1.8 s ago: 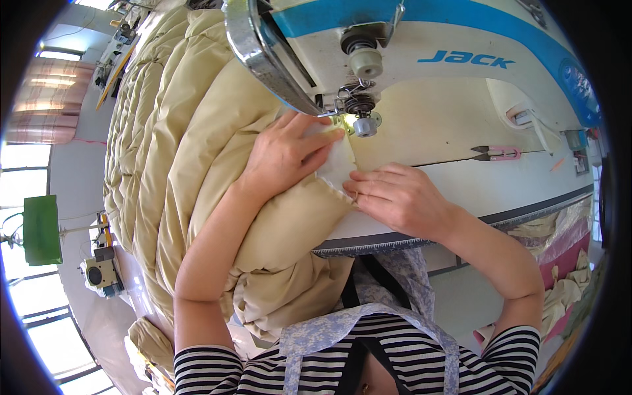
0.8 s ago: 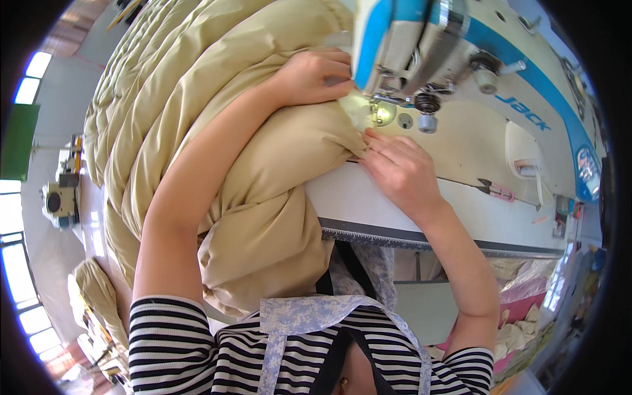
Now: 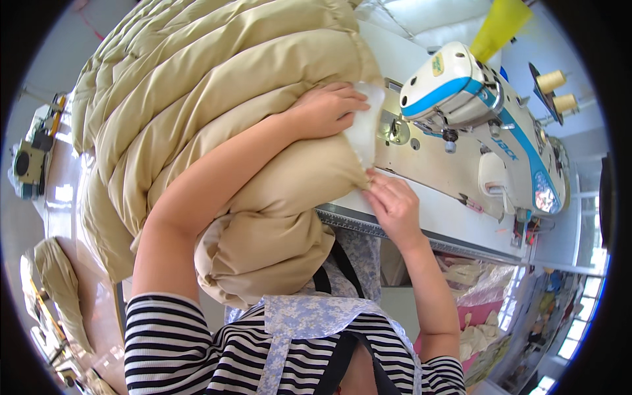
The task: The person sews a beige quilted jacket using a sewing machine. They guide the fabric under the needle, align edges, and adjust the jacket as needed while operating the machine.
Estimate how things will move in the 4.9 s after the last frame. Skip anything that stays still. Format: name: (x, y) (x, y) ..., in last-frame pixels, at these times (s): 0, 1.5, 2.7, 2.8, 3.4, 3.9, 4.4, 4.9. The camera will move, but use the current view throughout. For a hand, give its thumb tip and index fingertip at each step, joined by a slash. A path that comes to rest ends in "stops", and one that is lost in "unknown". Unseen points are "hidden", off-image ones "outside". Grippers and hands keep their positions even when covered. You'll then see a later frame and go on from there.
beige quilted jacket: (227, 118) (255, 100) (204, 175) (192, 171) (172, 136) (178, 166) (189, 111) (150, 150)
left hand: (350, 114)/(366, 107) (355, 100)/(368, 95) unknown
right hand: (367, 190)/(369, 182) (351, 205)/(355, 197) (311, 227)/(313, 193) (326, 231)/(323, 192) (183, 315)/(132, 264) (302, 271)/(273, 238) (302, 232)/(328, 171) (230, 225)/(228, 224)

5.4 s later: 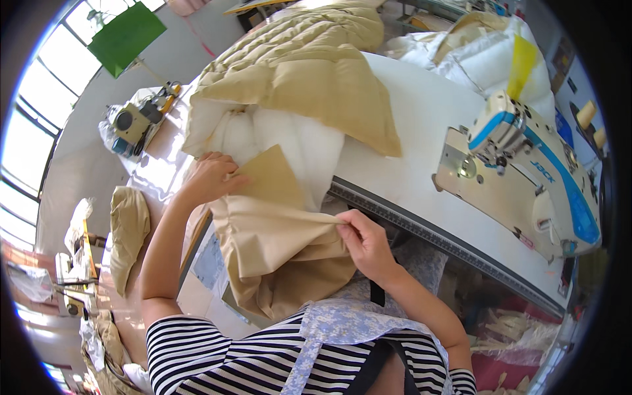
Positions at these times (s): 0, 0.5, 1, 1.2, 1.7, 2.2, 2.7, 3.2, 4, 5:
beige quilted jacket: (276, 148) (371, 170) (369, 132) (388, 187) (396, 191) (490, 261) stops
beige lining fabric: outside outside outside outside outside outside (496, 367) (503, 371) (511, 372) (492, 282)
left hand: (240, 177)/(233, 173) (432, 99)/(425, 89) (427, 144)/(416, 137) (408, 129)/(397, 126) (399, 121)/(404, 118) (442, 279)/(459, 281) (444, 309)/(442, 308) (454, 319)/(478, 312) (515, 312)/(507, 314) (443, 195)/(461, 171)
right hand: (340, 226)/(337, 224) (403, 263)/(400, 245) (409, 267)/(401, 262) (397, 265)/(394, 264) (466, 385)/(470, 385) (489, 375)/(496, 369) (464, 371)/(463, 371) (485, 352)/(482, 354) (509, 337)/(502, 346) unknown

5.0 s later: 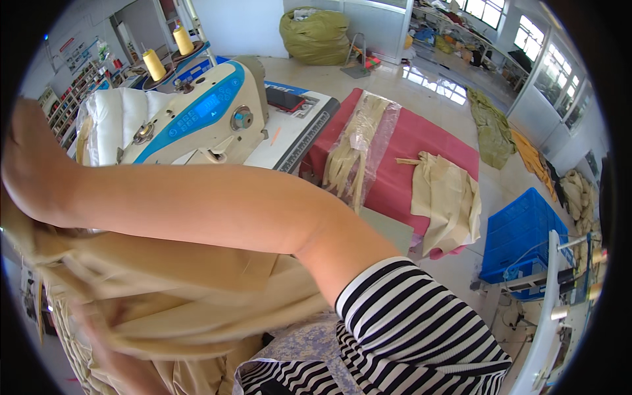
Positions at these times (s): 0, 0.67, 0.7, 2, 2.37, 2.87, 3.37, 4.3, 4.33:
beige quilted jacket: (188, 375) (188, 375) (188, 375) (188, 375) (188, 375) (83, 357) (65, 279) (93, 270) (93, 270)
beige lining fabric: (178, 286) (151, 320) (150, 320) (144, 318) (159, 325) (141, 323) stops
left hand: (147, 294)/(142, 262) (135, 275)/(130, 268) (134, 272)/(130, 266) (137, 235)/(138, 238) (152, 265)/(155, 256) (163, 247)/(163, 248) (163, 242)/(158, 245) (168, 248)/(162, 251) (168, 248)/(162, 250)

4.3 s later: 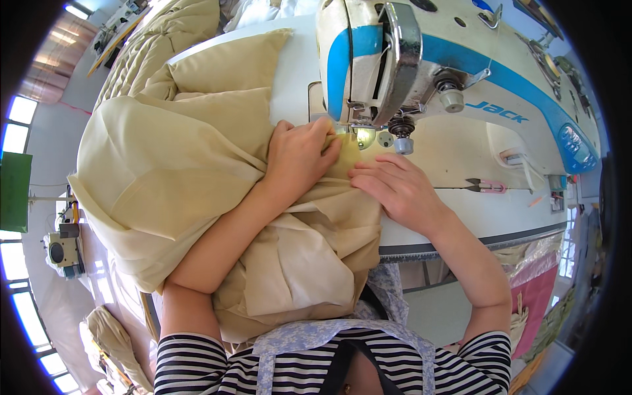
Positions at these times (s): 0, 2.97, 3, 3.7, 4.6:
beige quilted jacket: (193, 79) (146, 231) (146, 230) (213, 258) (88, 259)
beige lining fabric: (207, 188) (163, 84) (169, 84) (190, 120) (197, 159)
right hand: (372, 190)/(356, 181) (316, 287)/(317, 274) (308, 290)/(310, 276) (300, 288)/(292, 274) (294, 197)/(323, 137)

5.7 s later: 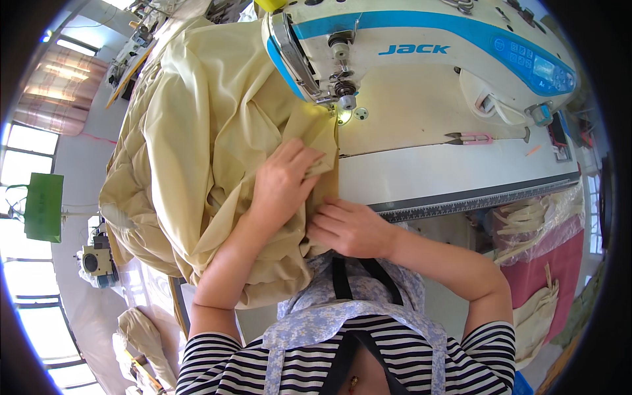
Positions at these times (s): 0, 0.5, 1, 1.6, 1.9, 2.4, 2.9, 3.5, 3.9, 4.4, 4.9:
beige quilted jacket: (133, 212) (138, 207) (139, 208) (138, 207) (133, 203) (140, 220) (159, 227) (156, 229) (151, 230) (152, 219) (157, 218)
beige lining fabric: (217, 133) (219, 136) (220, 131) (218, 130) (209, 123) (215, 131) (210, 105) (210, 111) (225, 146) (228, 128) (229, 135)
left hand: (315, 173)/(316, 153) (316, 175)/(343, 151) (324, 160)/(334, 145) (324, 173)/(336, 158) (318, 150)/(327, 139) (276, 198)/(263, 169) (248, 144)/(246, 136) (245, 160)/(247, 148) (318, 258)/(319, 234) (312, 189)/(324, 165) (321, 196)/(340, 171)
right hand: (327, 238)/(314, 228) (337, 240)/(319, 224) (336, 209)/(314, 191) (342, 214)/(334, 206) (337, 187)/(325, 177) (299, 241)/(289, 236) (306, 266)/(299, 255) (321, 298)/(316, 291) (346, 211)/(334, 198) (331, 209)/(332, 178) (345, 218)/(343, 197)

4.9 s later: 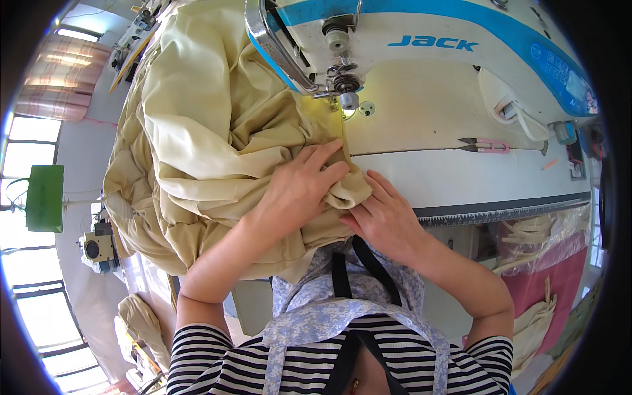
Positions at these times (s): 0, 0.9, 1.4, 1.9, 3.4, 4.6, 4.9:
beige quilted jacket: (148, 217) (147, 211) (143, 204) (155, 220) (179, 242) (149, 224) (148, 219)
beige lining fabric: (222, 128) (211, 117) (212, 111) (210, 115) (235, 150) (225, 146) (226, 144)
left hand: (320, 195)/(342, 170) (320, 162)/(342, 143) (313, 166)/(338, 142) (287, 177)/(295, 149) (188, 118)/(206, 93) (337, 195)/(346, 185) (329, 194)/(336, 185)
right hand: (345, 220)/(344, 197) (351, 200)/(348, 181) (350, 205)/(338, 184) (304, 249)/(309, 228) (269, 295)/(263, 238) (348, 230)/(339, 217) (348, 231)/(338, 219)

